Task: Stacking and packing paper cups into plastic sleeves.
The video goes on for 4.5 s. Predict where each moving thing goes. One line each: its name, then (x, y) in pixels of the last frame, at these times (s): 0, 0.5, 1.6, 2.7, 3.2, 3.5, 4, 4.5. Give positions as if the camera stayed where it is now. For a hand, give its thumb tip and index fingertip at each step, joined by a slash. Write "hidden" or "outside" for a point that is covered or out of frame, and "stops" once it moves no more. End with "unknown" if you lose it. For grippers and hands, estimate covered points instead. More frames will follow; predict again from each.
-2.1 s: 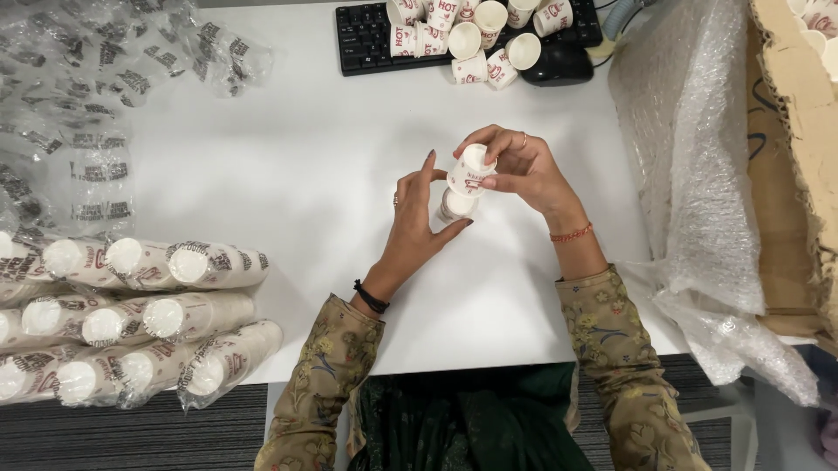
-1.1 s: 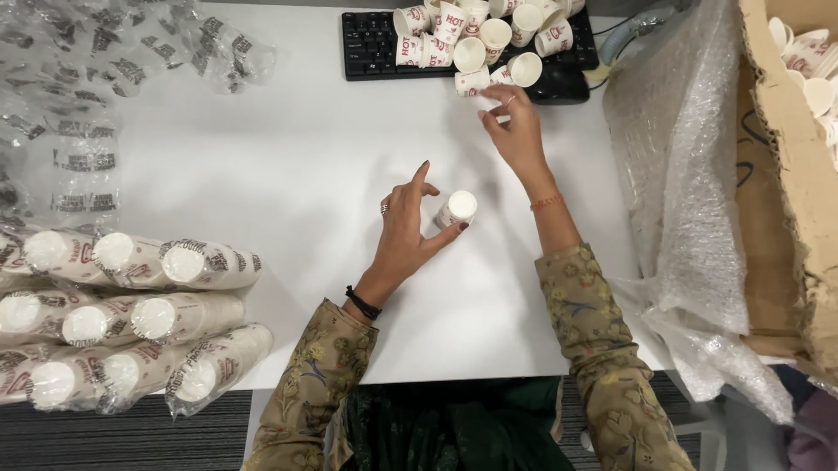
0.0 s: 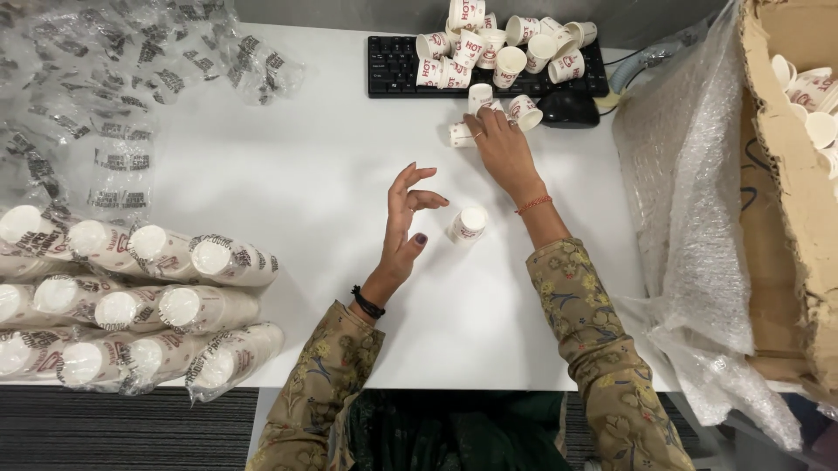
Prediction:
white printed paper cup: (463, 133) (482, 151) (496, 166) (471, 224) (472, 225) (470, 224) (464, 219) (463, 217)
white printed paper cup: (526, 113) (526, 113) (526, 113) (526, 113) (526, 113) (530, 112) (525, 158) (497, 185)
left hand: (428, 228)/(416, 165) (421, 211)/(433, 176) (476, 240)/(470, 189) (472, 255)/(452, 187) (472, 255)/(460, 192) (469, 257)/(467, 204) (466, 248)/(460, 201) (465, 247)/(453, 191)
right hand: (483, 139)/(469, 115) (503, 143)/(502, 135) (508, 166)/(498, 132) (497, 178)/(493, 176) (515, 153)/(511, 129) (525, 133)/(534, 116) (519, 137)/(531, 138) (493, 203)/(494, 165)

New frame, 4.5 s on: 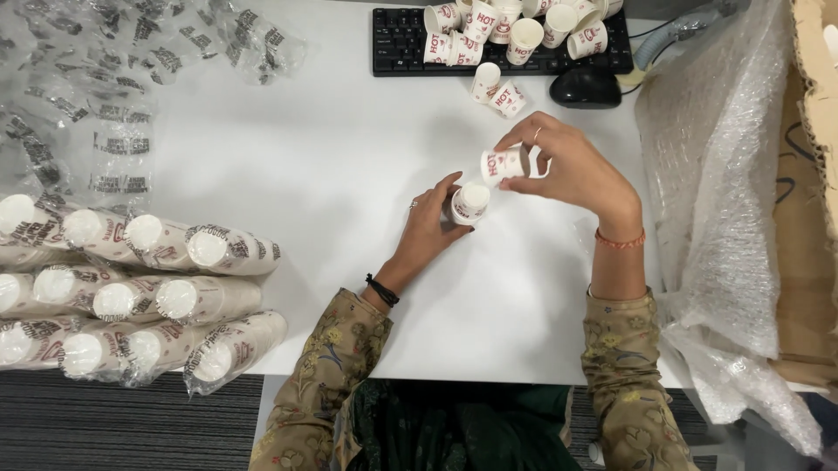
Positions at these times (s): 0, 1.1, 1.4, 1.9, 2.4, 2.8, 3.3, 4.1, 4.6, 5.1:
white printed paper cup: (504, 164) (470, 201) (468, 201) hidden hidden hidden hidden hidden hidden hidden
white printed paper cup: (507, 99) (518, 96) (507, 186) (469, 201) (474, 199) (476, 202) hidden hidden hidden hidden
white printed paper cup: (486, 81) (486, 81) (486, 81) (486, 81) (484, 78) (481, 148) (480, 201) (471, 201) (471, 192) (471, 192)
white printed paper cup: (524, 41) (524, 41) (524, 41) (524, 41) (524, 41) (524, 41) (524, 41) (529, 56) (487, 121) (433, 172)
white printed paper cup: hidden hidden hidden hidden hidden hidden hidden hidden (505, 112) (541, 119)
left hand: (472, 231)/(461, 173) (472, 234)/(466, 189) (471, 232)/(465, 188) (473, 234)/(466, 187) (468, 233)/(467, 187) (470, 235)/(469, 192) (473, 233)/(470, 191) (468, 235)/(466, 189) (445, 200)/(430, 167) (440, 193)/(423, 159)
right hand: (503, 186)/(504, 146) (520, 131)/(516, 119) (523, 214)/(517, 207) (513, 197)/(479, 200) (476, 87)/(491, 70) (496, 150)/(500, 134) (503, 154)/(495, 134) (540, 67)/(545, 63) (505, 141)/(513, 129) (535, 145)/(563, 92)

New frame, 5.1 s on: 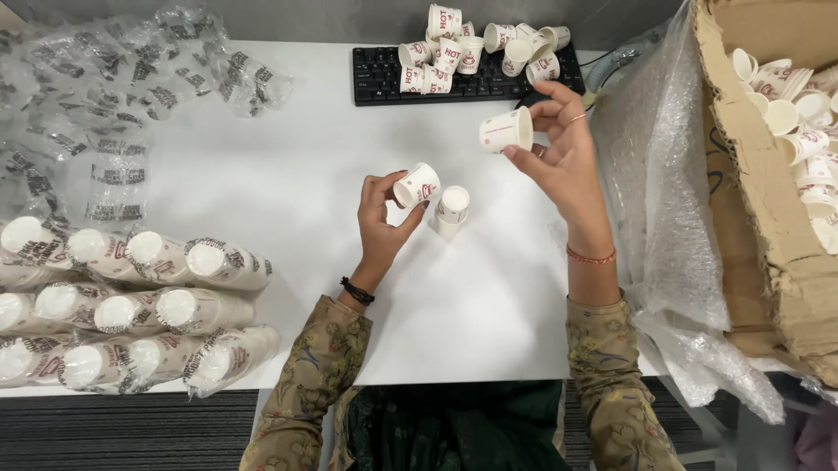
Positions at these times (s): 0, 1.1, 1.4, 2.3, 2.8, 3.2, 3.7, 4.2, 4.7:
white printed paper cup: (415, 184) (462, 206) (458, 211) hidden hidden hidden hidden hidden hidden
white printed paper cup: (505, 131) (463, 152) (456, 181) (458, 206) (454, 213) (457, 212) stops
white printed paper cup: hidden hidden hidden hidden hidden hidden (483, 105) (481, 101) (445, 179)
left hand: (423, 205)/(406, 174) (468, 224)/(459, 184) (466, 228)/(454, 193) (460, 245)/(449, 185) (456, 252)/(452, 194) (456, 248)/(455, 197) (466, 246)/(440, 167) (424, 200)/(428, 163) (448, 187)/(434, 156)
right hand: (503, 154)/(522, 107) (471, 165)/(461, 117) (468, 190)/(447, 150) (479, 146)/(477, 117) (397, 46)/(404, 27) (399, 95)/(421, 59) (476, 106)/(471, 89) (483, 125)/(485, 89) (461, 210)/(464, 163)

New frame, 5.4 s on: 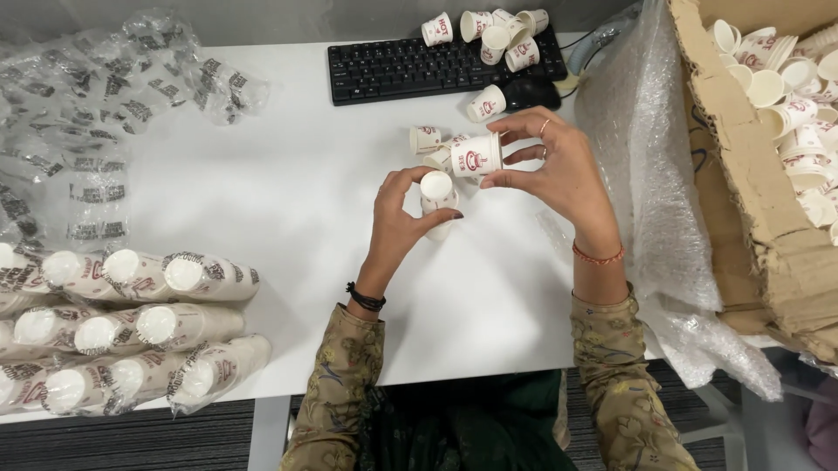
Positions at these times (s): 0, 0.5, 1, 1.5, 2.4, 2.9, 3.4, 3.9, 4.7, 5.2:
white printed paper cup: (474, 156) (432, 189) (434, 199) hidden hidden hidden hidden hidden hidden hidden
white printed paper cup: (495, 152) (460, 187) (496, 156) (449, 190) (439, 209) hidden hidden hidden hidden hidden
white printed paper cup: (469, 156) (469, 156) (469, 156) (468, 164) (467, 178) (446, 208) (446, 208) hidden hidden hidden
white printed paper cup: (443, 156) (443, 156) (443, 156) (443, 156) (443, 156) (433, 164) (416, 182) (422, 183) (444, 204) (444, 204)
white printed paper cup: (456, 149) (456, 149) (456, 149) (456, 149) (456, 149) (456, 149) (475, 153) (490, 143) (447, 185) (470, 205)
white printed paper cup: (424, 140) (424, 140) (424, 140) (424, 140) (424, 140) (424, 140) (424, 140) (424, 140) (424, 140) (438, 164)
left hand: (458, 215)/(433, 179) (439, 206)/(422, 165) (434, 213)/(427, 160) (464, 238)/(413, 146) (409, 182)/(435, 170) (402, 184)/(440, 171) (425, 199)/(416, 167) (435, 203)/(423, 169) (405, 190)/(422, 167) (440, 197)/(431, 153)
right hand: (483, 180)/(489, 128) (457, 219)/(454, 163) (495, 178)/(502, 139) (457, 211)/(453, 169) (466, 189)/(459, 154) (465, 157)/(451, 143) (478, 168)/(476, 141) (488, 147)/(494, 125) (457, 195)/(465, 181) (472, 213)/(459, 181)

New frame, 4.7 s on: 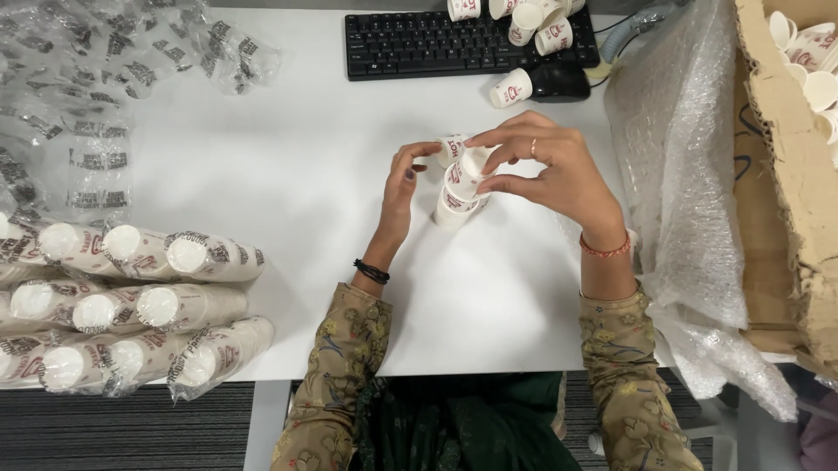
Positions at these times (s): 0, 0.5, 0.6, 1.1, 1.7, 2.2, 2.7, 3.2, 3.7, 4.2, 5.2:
stack of paper cups: (456, 204) (456, 204) (456, 204) (456, 204) (456, 204) (456, 204) (456, 204) (468, 202) (470, 193) stops
white printed paper cup: (467, 171) (487, 192) (491, 190) (493, 174) hidden hidden hidden hidden hidden hidden hidden
white printed paper cup: (450, 148) (458, 147) (460, 149) (429, 136) (468, 178) (483, 191) (478, 191) hidden hidden hidden hidden
white printed paper cup: (623, 250) (623, 250) (623, 250) (623, 250) (623, 250) (603, 220) (581, 187) (488, 192) (528, 166) (492, 163) (475, 175)
left hand: (422, 174)/(441, 150) (456, 182)/(451, 135) (459, 182)/(455, 138) (435, 153)/(418, 135) (475, 204)/(465, 160) (486, 224)/(473, 156) (470, 208)/(449, 160) (489, 220)/(476, 170) (485, 206)/(472, 165) (413, 177)/(404, 126) (322, 70)/(288, 61)
right hand: (480, 184)/(490, 170) (490, 202)/(478, 167) (488, 215)/(478, 181) (503, 190)/(503, 145) (588, 188)/(600, 157) (609, 243)/(628, 224) (555, 205)/(579, 182) (481, 211)/(506, 200) (513, 190)/(543, 178) (480, 184)/(506, 168) (498, 305)/(500, 285)

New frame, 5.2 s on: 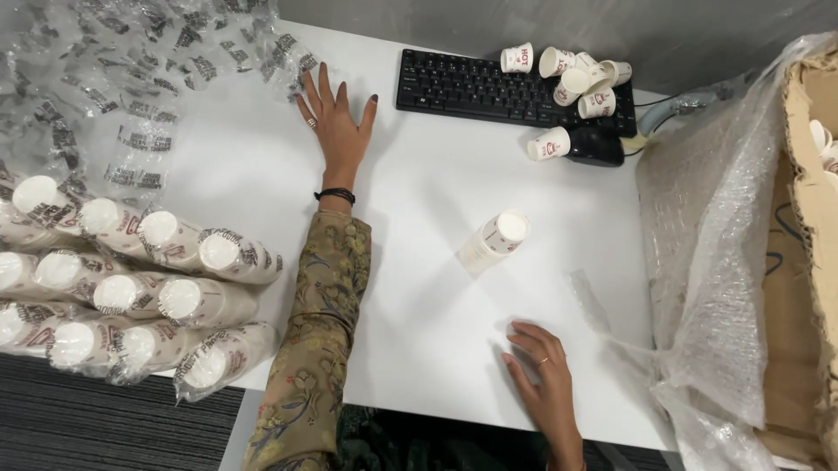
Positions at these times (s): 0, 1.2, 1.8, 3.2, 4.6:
stack of paper cups: (494, 243) (494, 243) (494, 243) (494, 243) (475, 306)
clear printed plastic sleeve: (291, 65) (416, 89) (481, 408) (553, 186) (475, 306)
left hand: (370, 100)/(339, 87) (350, 144)/(331, 109) (391, 435)/(387, 433) (473, 220)/(476, 210) (456, 353)/(454, 329)
right hand: (505, 358)/(509, 338) (502, 351)/(505, 338) (443, 389)/(422, 377) (529, 220)/(524, 204) (466, 361)/(497, 306)

